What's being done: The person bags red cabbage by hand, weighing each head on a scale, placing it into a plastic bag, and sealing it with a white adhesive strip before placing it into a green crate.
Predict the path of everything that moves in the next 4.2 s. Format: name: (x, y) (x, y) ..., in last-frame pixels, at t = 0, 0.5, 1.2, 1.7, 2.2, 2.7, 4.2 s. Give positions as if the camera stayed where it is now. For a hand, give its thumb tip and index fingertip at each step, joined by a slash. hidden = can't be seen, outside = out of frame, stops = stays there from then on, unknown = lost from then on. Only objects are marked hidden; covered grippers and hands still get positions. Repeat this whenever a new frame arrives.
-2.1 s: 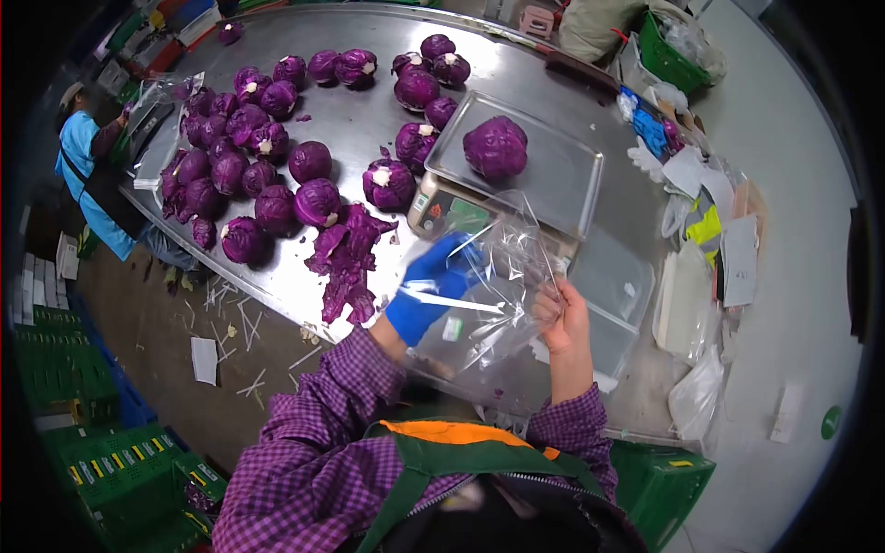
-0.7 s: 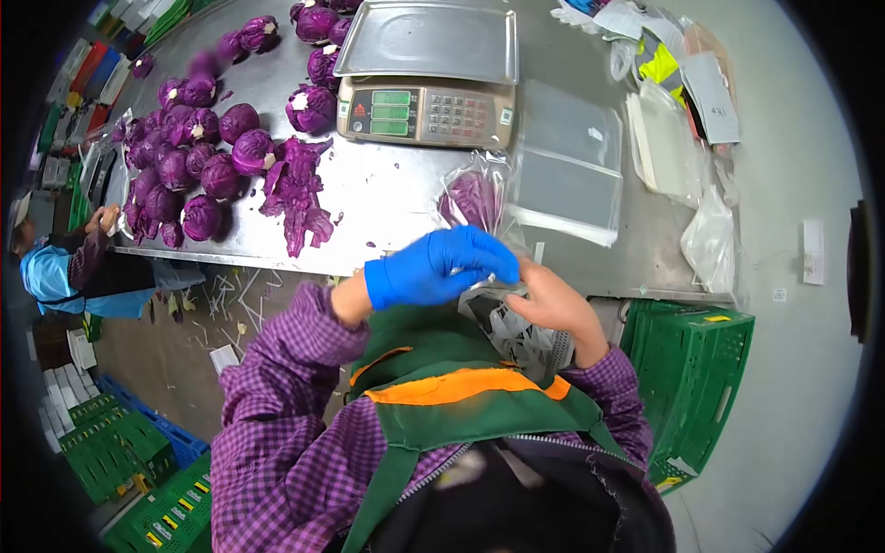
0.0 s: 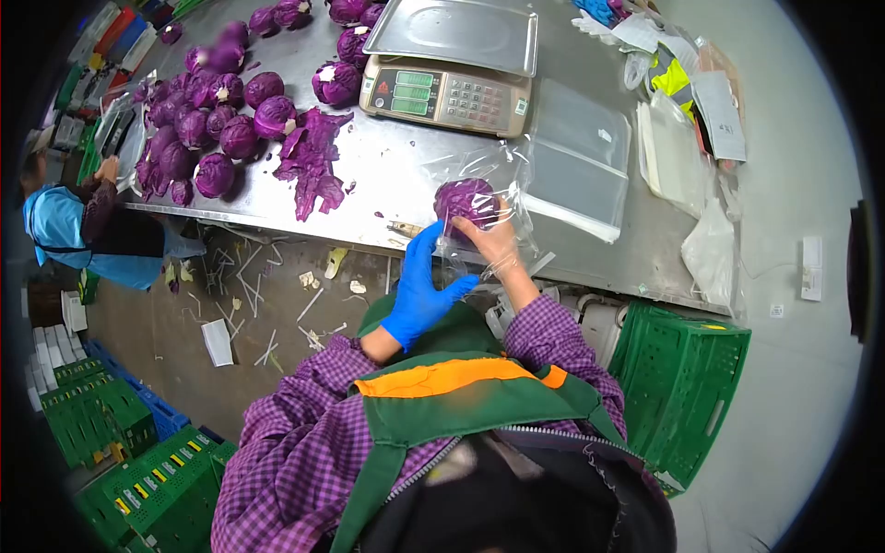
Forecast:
red cabbage: (466, 205) (460, 181) (461, 182) (461, 182) (461, 182) (461, 182) hidden
clear plastic bag: (483, 214) (470, 223) (470, 235) (465, 235) (467, 192) (465, 199) hidden
left hand: (465, 264)/(456, 238) (430, 281)/(442, 286) (427, 291)/(437, 293) (398, 260)/(391, 229) (406, 209)/(416, 209) (420, 165)/(405, 143) (582, 251)/(579, 249)
right hand: (456, 221)/(488, 195) (457, 217)/(493, 198) (446, 324)/(452, 317) (548, 292)/(540, 253) (518, 176)/(518, 169) (510, 187)/(516, 198) (677, 361)/(677, 364)

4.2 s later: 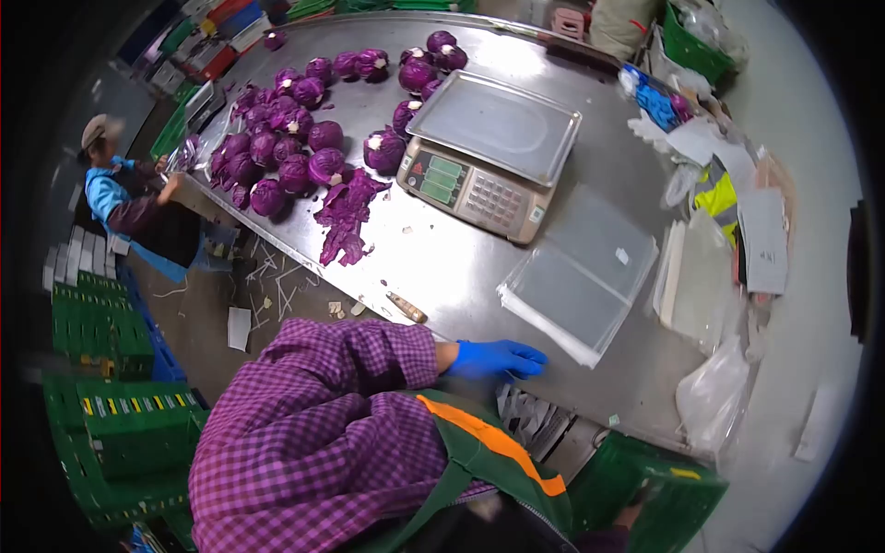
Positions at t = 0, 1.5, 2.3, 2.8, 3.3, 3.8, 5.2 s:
red cabbage: (416, 75) (466, 107) (452, 70) (452, 70) (452, 70) (477, 115) (440, 279)
clear plastic bag: hidden (555, 278) (485, 314) (438, 237) (449, 87) (460, 120) (423, 321)
left hand: (537, 372)/(546, 368) (467, 118)/(459, 80) (456, 236)/(475, 265) (440, 201)/(450, 206) (445, 59)/(443, 52) (460, 74)/(474, 76) (372, 332)/(384, 317)
right hand: (640, 497)/(640, 499) (566, 281)/(563, 282) (548, 290)/(551, 277) (478, 187)/(470, 191) (508, 65)/(508, 71) (523, 107)/(511, 107) (467, 266)/(466, 271)

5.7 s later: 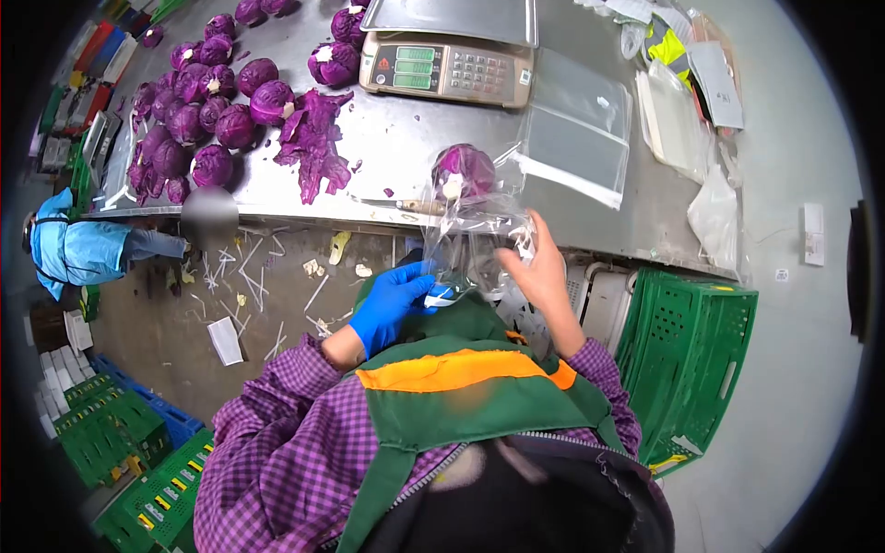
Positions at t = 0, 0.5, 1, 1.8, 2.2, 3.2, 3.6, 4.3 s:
red cabbage: (463, 174) (463, 174) (463, 174) (463, 174) (463, 174) (486, 187) (506, 165) (733, 334)
clear plastic bag: (474, 228) (498, 249) (497, 250) (487, 254) (486, 227) (499, 184) (498, 166) (738, 327)
left hand: (432, 277)/(440, 265) (446, 299)/(458, 303) (459, 311)/(467, 317) (442, 328)/(453, 326) (451, 262)/(461, 239) (481, 188)/(491, 142) (520, 123)/(539, 137) (660, 254)/(653, 256)
right hand: (504, 252)/(534, 208) (556, 331)/(566, 320) (491, 330)/(492, 318) (581, 436)/(582, 423) (524, 257)/(516, 244) (530, 178)/(522, 188) (575, 161)/(550, 156) (732, 343)/(739, 335)

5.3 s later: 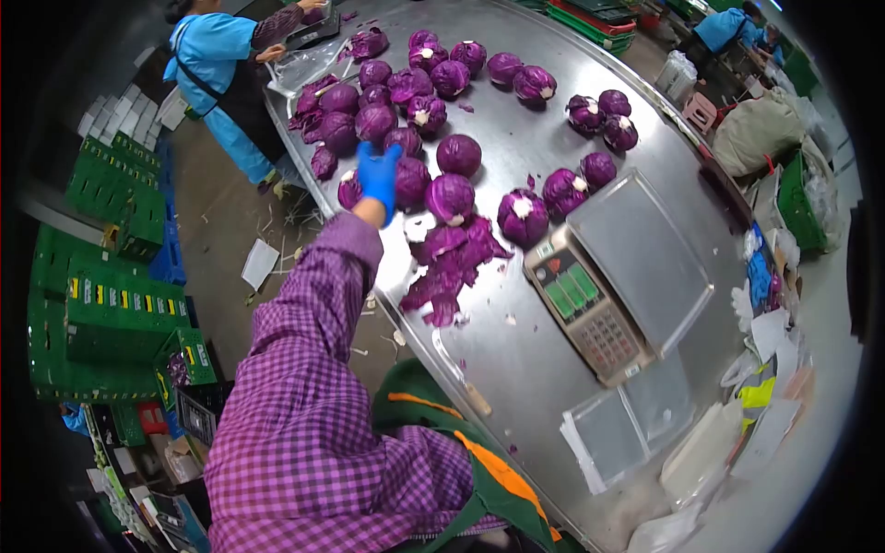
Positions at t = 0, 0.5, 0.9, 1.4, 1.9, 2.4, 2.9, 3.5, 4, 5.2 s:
red cabbage: (376, 123) (383, 118) (404, 117) (419, 115) (548, 161) (620, 234) (620, 234) (620, 234) (620, 234) (556, 401)
clear plastic bag: hidden hidden hidden (610, 436) (598, 429) (624, 439) (639, 451) (585, 478) (517, 411) (545, 391)

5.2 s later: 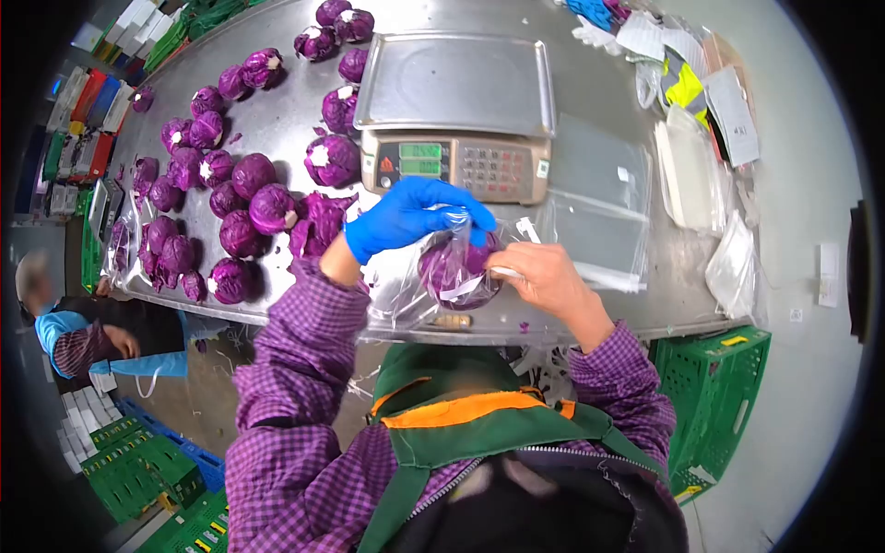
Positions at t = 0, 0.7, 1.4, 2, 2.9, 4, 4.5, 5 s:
red cabbage: (459, 268) (532, 304) (475, 302) (475, 315) (475, 315) (481, 315) (483, 308) (488, 301)
clear plastic bag: (445, 270) (542, 320) (486, 325) (504, 366) (503, 374) (490, 320) (491, 310) (491, 303)
left hand: (465, 218)/(483, 218) (534, 394)/(554, 365) (470, 384)/(479, 377) (468, 412)/(480, 409) (470, 411)/(479, 410) (435, 340)/(446, 332) (445, 286)/(463, 285) (441, 275)/(456, 280)
right hand: (498, 271)/(498, 265) (528, 332)/(544, 305) (479, 320)/(489, 316) (485, 433)/(486, 422) (493, 454)/(498, 444) (514, 307)/(509, 292) (558, 268)/(531, 263) (545, 261)/(540, 266)

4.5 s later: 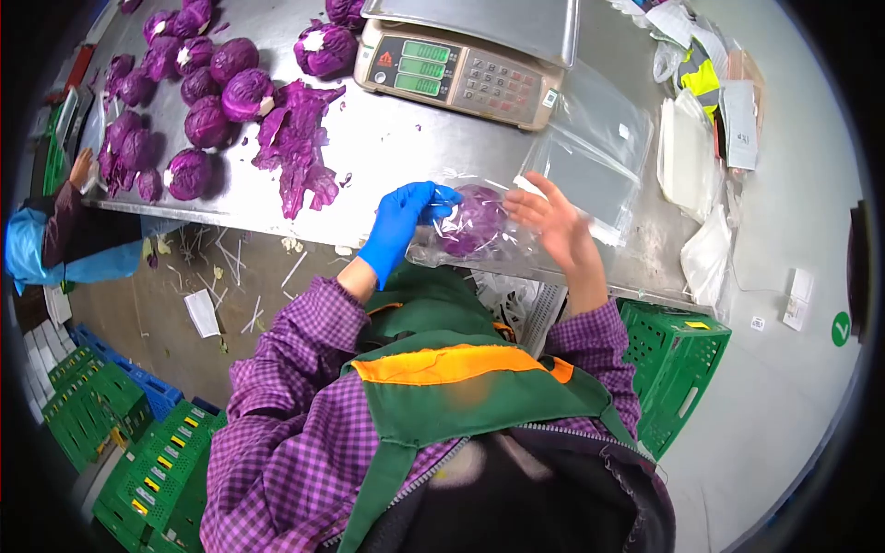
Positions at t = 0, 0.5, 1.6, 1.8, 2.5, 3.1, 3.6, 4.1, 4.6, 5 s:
red cabbage: (469, 221) (471, 217) (643, 307) (704, 367) hidden hidden hidden hidden hidden hidden
clear plastic bag: (477, 224) (475, 220) (647, 303) (709, 368) hidden hidden hidden hidden hidden hidden
red cabbage: (163, 59) (163, 59) (163, 59) (163, 59) (163, 59) (163, 59) (153, 49) outside (612, 9) (612, 9)
clear plastic bag: hidden hidden hidden hidden hidden hidden (577, 173) (570, 178) (600, 201) (582, 245)
left hand: (431, 188)/(449, 193) (424, 181)/(439, 190) (666, 267)/(658, 251) (656, 307)/(647, 283) unknown
right hand: (564, 189)/(533, 179) (539, 187)/(533, 192) (671, 327)/(667, 308) (709, 394)/(713, 386) unknown

